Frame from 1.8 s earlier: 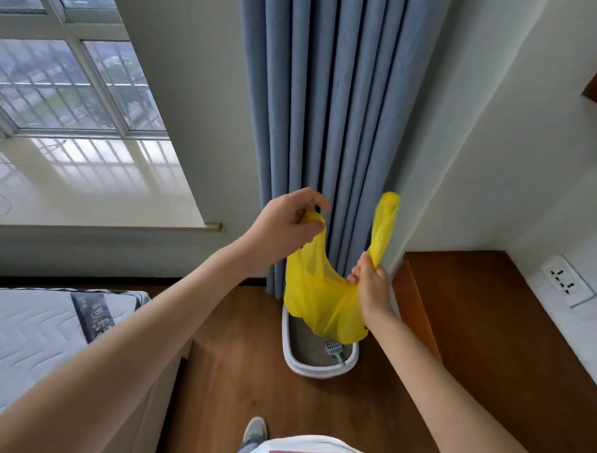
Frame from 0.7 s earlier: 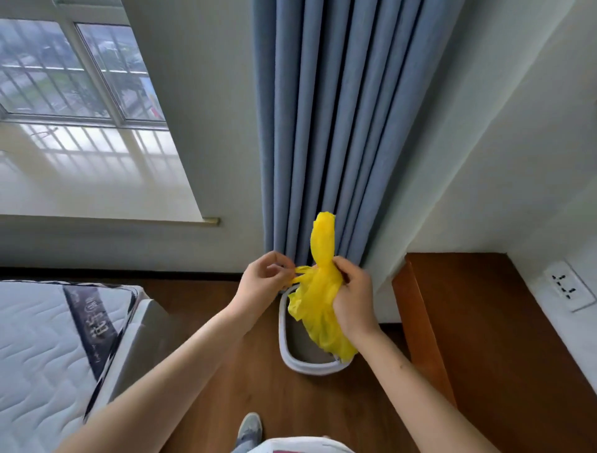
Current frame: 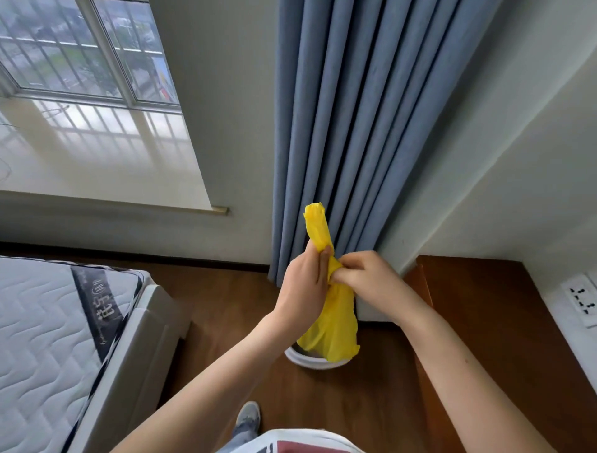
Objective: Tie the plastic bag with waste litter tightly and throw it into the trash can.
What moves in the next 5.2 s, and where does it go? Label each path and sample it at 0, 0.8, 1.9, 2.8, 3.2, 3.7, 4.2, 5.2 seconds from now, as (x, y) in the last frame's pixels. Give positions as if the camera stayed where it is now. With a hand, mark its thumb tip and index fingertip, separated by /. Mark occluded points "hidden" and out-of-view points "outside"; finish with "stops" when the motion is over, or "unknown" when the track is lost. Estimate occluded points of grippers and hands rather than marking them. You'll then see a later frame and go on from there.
yellow plastic bag: (334, 318) (323, 309) (316, 283) (365, 291) (353, 317) (356, 309) (379, 335) (379, 294)
left hand: (327, 246)/(327, 264) (320, 236)/(330, 253) (291, 235)/(300, 246) (381, 302)/(368, 259) (336, 297)/(345, 308) (350, 280)/(359, 279) (378, 300)/(381, 308) (329, 272)/(332, 264)
right hand: (329, 274)/(341, 286) (334, 267)/(329, 269) (398, 253)/(402, 268) (381, 210)/(384, 236) (389, 227)/(407, 259) (421, 257)/(401, 237) (379, 281)/(369, 283) (400, 282)/(403, 280)

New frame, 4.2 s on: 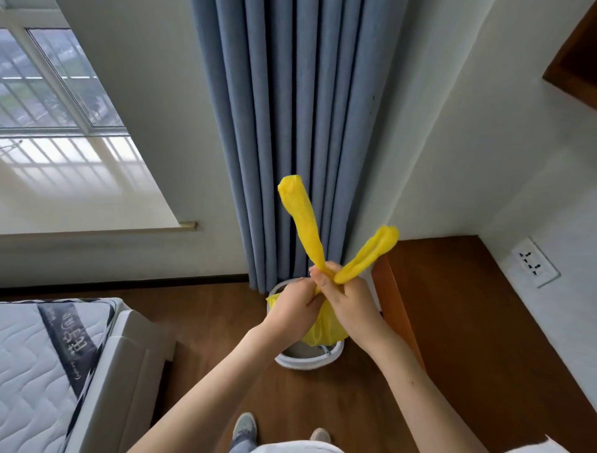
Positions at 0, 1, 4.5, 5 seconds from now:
yellow plastic bag: (324, 322) (311, 281) hidden hidden
left hand: (322, 289)/(327, 297) (280, 270)/(285, 262) unknown
right hand: (314, 271)/(308, 274) (331, 268)/(337, 266) unknown

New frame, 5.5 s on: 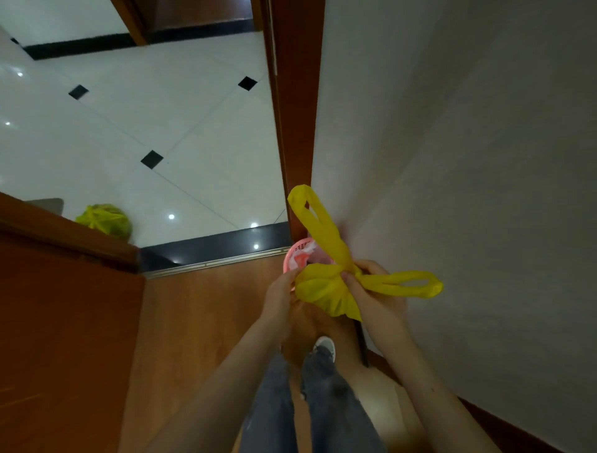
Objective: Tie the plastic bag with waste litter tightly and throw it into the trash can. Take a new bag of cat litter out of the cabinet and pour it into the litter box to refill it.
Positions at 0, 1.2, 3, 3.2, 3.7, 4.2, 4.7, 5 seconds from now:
yellow plastic bag: (328, 288) (316, 267) (319, 274) stops
left hand: (298, 274)/(305, 274) (307, 258)/(310, 257) (299, 286)/(297, 282) (300, 287)/(299, 283) (311, 259)/(313, 252) (331, 239)/(330, 209) (334, 281)/(341, 230) (306, 286)/(330, 233)
right hand: (348, 277)/(347, 270) (322, 263)/(322, 262) (319, 291)/(320, 290) (318, 289)/(320, 292) (325, 259)/(325, 255) (341, 239)/(355, 224) (373, 276)/(391, 243) (355, 310)/(389, 278)

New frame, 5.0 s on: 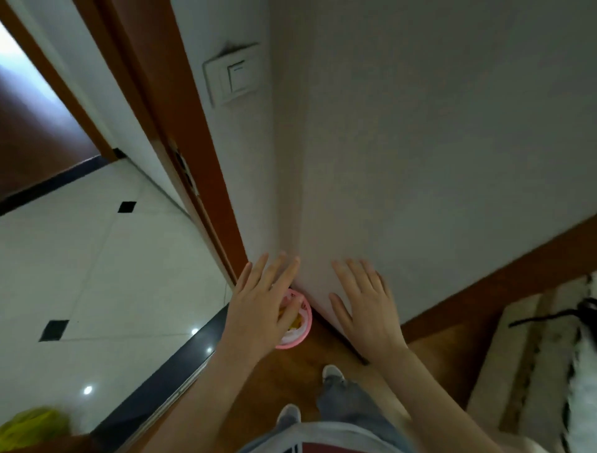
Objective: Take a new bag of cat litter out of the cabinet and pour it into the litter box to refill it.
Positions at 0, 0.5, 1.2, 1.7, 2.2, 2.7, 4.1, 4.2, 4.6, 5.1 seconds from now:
white and yellow cat litter bag: hidden hidden hidden hidden (451, 255) (451, 255) (423, 225) (418, 225) (435, 232) (434, 242)
left hand: (302, 294)/(294, 261) (396, 351)/(399, 306) outside outside outside (589, 177)/(554, 167) (431, 248)/(408, 247) (430, 249)/(406, 243) (452, 239)/(430, 235) (469, 264)/(445, 252)
right hand: (332, 285)/(336, 263) (438, 365)/(459, 332) outside outside outside outside/(577, 141) (453, 197)/(434, 190) (447, 203)/(429, 197) (426, 219)/(416, 234) (445, 217)/(423, 228)

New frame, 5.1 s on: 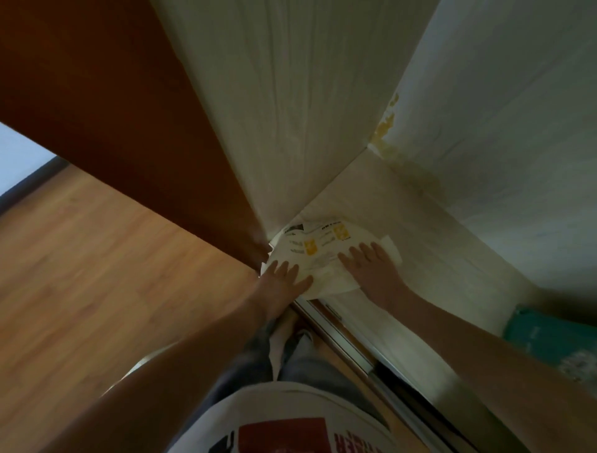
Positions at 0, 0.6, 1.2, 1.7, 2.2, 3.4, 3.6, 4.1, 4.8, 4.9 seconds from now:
white and yellow cat litter bag: (322, 254) (328, 252) (312, 343) (196, 399) (37, 387) outside outside outside outside outside
left hand: (291, 294)/(310, 269) (289, 249)/(311, 223) (263, 316)/(276, 300) (144, 385)/(148, 377) outside outside outside outside outside outside
right hand: (376, 302)/(356, 265) (378, 271)/(364, 241) (354, 311)/(352, 296) (233, 347)/(230, 333) (77, 318)/(68, 316) outside outside outside outside outside

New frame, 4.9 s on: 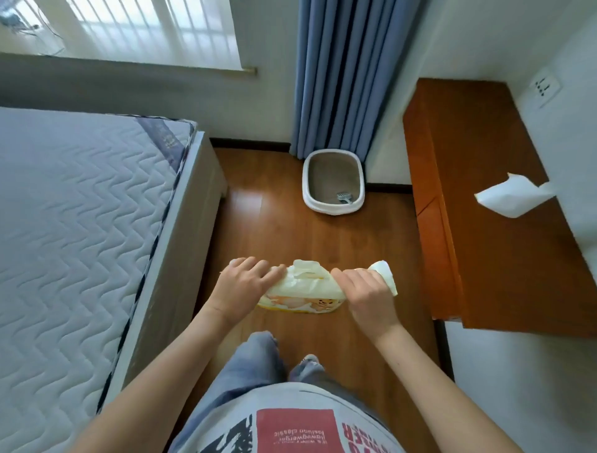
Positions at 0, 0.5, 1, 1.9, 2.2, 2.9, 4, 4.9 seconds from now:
white and yellow cat litter bag: (304, 291) (305, 188) (311, 141) (282, 178) (275, 174) (263, 178) stops
left hand: (261, 277)/(278, 267) (268, 192)/(287, 172) (282, 147)/(295, 131) (264, 173)/(270, 169) (258, 164)/(262, 161) (251, 168)/(252, 159) (252, 153)/(253, 155) (255, 153)/(255, 154)
right hand: (344, 280)/(339, 273) (337, 172)/(332, 175) (334, 134)/(330, 134) (298, 177)/(293, 173) (289, 160)/(283, 161) (272, 163)/(265, 159) (261, 158)/(260, 155) (263, 155)/(259, 147)

